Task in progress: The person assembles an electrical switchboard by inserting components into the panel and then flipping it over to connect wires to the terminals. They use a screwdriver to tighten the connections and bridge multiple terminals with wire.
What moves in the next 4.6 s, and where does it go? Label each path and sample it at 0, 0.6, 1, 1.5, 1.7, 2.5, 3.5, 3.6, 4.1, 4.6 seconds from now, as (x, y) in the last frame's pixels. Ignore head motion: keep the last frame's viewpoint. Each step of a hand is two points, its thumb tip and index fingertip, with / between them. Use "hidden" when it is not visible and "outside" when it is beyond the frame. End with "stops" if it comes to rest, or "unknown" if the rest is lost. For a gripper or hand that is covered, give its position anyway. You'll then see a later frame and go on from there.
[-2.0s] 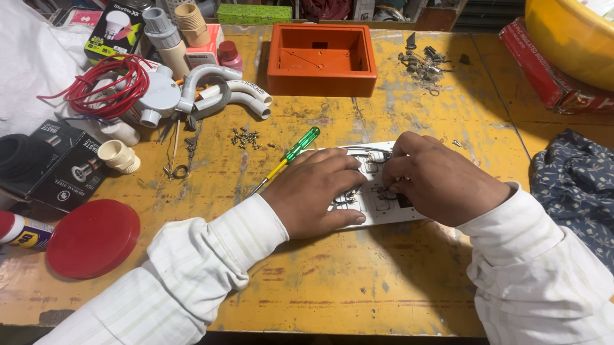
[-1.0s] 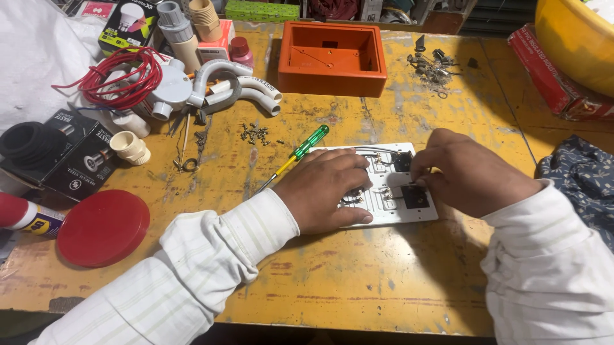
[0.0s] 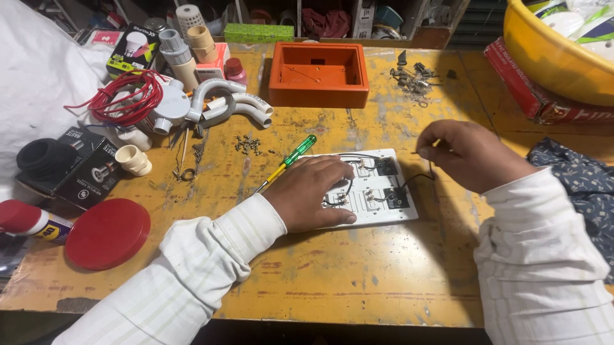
black wire with stripped copper end: (422, 175) (386, 148) (380, 142) (380, 151) (378, 151) (375, 146) (372, 147) (370, 150) (366, 159) (366, 155)
left hand: (351, 220)/(349, 177) (361, 128)/(363, 124) (356, 133)/(360, 133) (367, 149)/(370, 147) (367, 149)/(369, 148) (359, 145)/(360, 143) (360, 142)/(362, 145) (357, 143)/(359, 146) (358, 148)/(360, 152) (362, 151)/(361, 145)
right hand: (423, 154)/(421, 150) (386, 134)/(385, 136) (389, 132)/(392, 130) (389, 140)/(382, 124) (390, 139)/(387, 133) (392, 134)/(393, 127) (380, 142)/(385, 126) (375, 145)/(378, 128) (371, 154)/(372, 142) (381, 147)/(376, 160)

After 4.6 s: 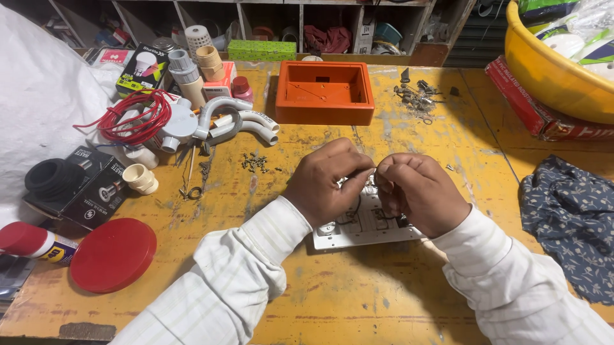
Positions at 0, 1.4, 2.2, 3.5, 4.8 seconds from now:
right hand: (389, 170)/(384, 182) (394, 179)/(388, 177) (392, 176)/(386, 187) (384, 182)/(388, 179) (388, 184)/(389, 168)

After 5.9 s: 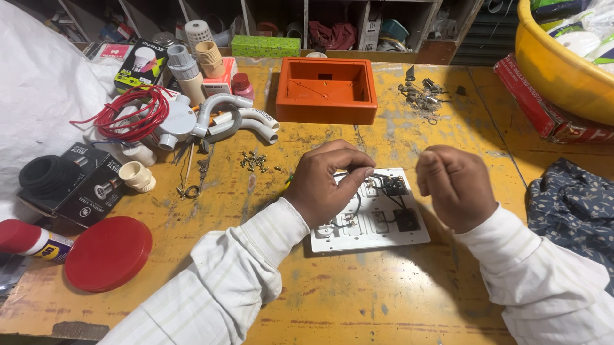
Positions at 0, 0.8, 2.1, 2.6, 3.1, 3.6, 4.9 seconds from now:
black wire with stripped copper end: (382, 179) (384, 177) (383, 175) (386, 180) (381, 181) (382, 173) (375, 161)
left hand: (368, 171)/(371, 167) (370, 175)/(374, 171) (368, 173)/(375, 166) (371, 182)/(378, 176) (367, 185)/(360, 181) (371, 163)/(378, 156) (334, 139)/(343, 135)
right hand: (427, 153)/(425, 184) (401, 167)/(408, 168) (402, 178)/(396, 159) (397, 176)/(394, 171) (389, 177)/(393, 176) (387, 181)/(385, 162) (405, 184)/(393, 175)

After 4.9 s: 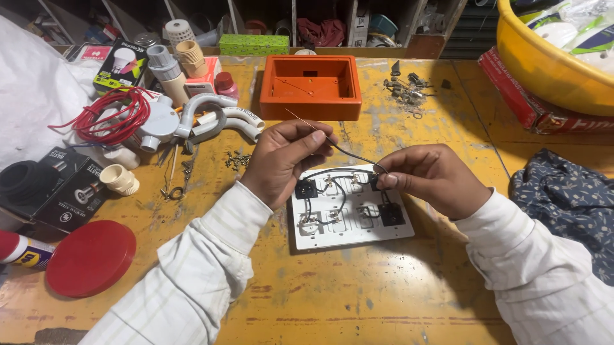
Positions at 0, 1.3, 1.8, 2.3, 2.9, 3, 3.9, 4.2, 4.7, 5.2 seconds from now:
black wire with stripped copper end: (361, 158) (346, 161) (353, 157) (353, 157) (353, 157) (353, 157) (353, 157) (353, 157) (353, 157) (356, 172)
left hand: (317, 137)/(327, 133) (276, 113)/(285, 98) (280, 137)/(291, 116) (282, 133)/(286, 120) (289, 158)/(280, 157) (286, 161)/(282, 161) (276, 165)/(283, 155) (276, 166)/(283, 152) (280, 162)/(279, 149) (344, 177)/(356, 163)
right hand: (391, 180)/(379, 171) (382, 171)/(376, 170) (397, 153)/(396, 150) (402, 151)/(403, 148) (397, 151)/(399, 152) (397, 151)/(398, 151) (395, 157)/(396, 155) (393, 159)/(396, 154) (394, 161)/(396, 156) (395, 166)/(390, 158)

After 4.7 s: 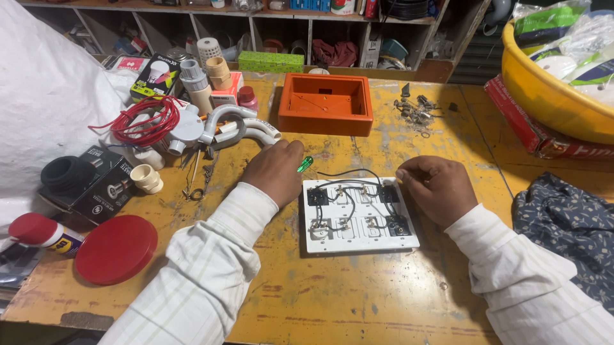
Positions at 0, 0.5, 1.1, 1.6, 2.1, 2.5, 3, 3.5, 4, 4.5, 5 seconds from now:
black wire with stripped copper end: (363, 170) (364, 184) (353, 206) (348, 192) (348, 192) (348, 192) (359, 192) (367, 188) (348, 182) (341, 174) (345, 174)
left hand: (294, 171)/(294, 158) (354, 187)/(366, 174) (336, 199)/(341, 196) (300, 131)/(298, 125) (287, 170)/(282, 169) (288, 179)/(281, 175) (339, 195)/(334, 188) (350, 188)/(350, 184) (314, 174)/(317, 171) (301, 149)/(304, 143) (304, 136)/(297, 112)
right hand: (401, 175)/(402, 171) (401, 180)/(397, 172) (397, 182)/(394, 176) (401, 180)/(397, 174) (398, 180)/(395, 173) (397, 181)/(394, 173) (400, 166)/(414, 178) (380, 188)/(368, 185) (372, 205)/(365, 197) (375, 206)/(369, 200) (372, 209)/(372, 202)

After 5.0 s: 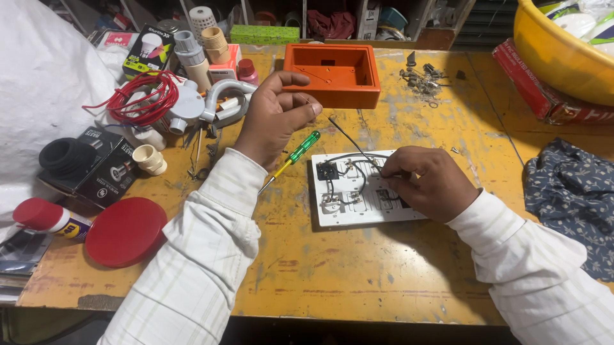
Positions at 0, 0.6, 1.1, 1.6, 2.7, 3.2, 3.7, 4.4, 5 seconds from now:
black wire with stripped copper end: (357, 147) (353, 139) (354, 141) (341, 146) (357, 142) (356, 143) (357, 139) (359, 138) (368, 133)
left hand: (315, 107)/(306, 81) (307, 98)/(301, 79) (299, 101)/(294, 87) (298, 99)/(294, 86) (292, 91)/(295, 85) (285, 93)/(287, 89) (282, 91)/(283, 87) (285, 90)/(286, 85) (294, 94)/(295, 83)
right hand: (387, 182)/(387, 175) (388, 183)/(385, 173) (386, 184)/(387, 173) (390, 179)/(383, 176) (468, 109)/(467, 121) (449, 120)/(453, 131) (439, 125)/(442, 132) (434, 130)/(439, 135) (432, 131)/(433, 133)

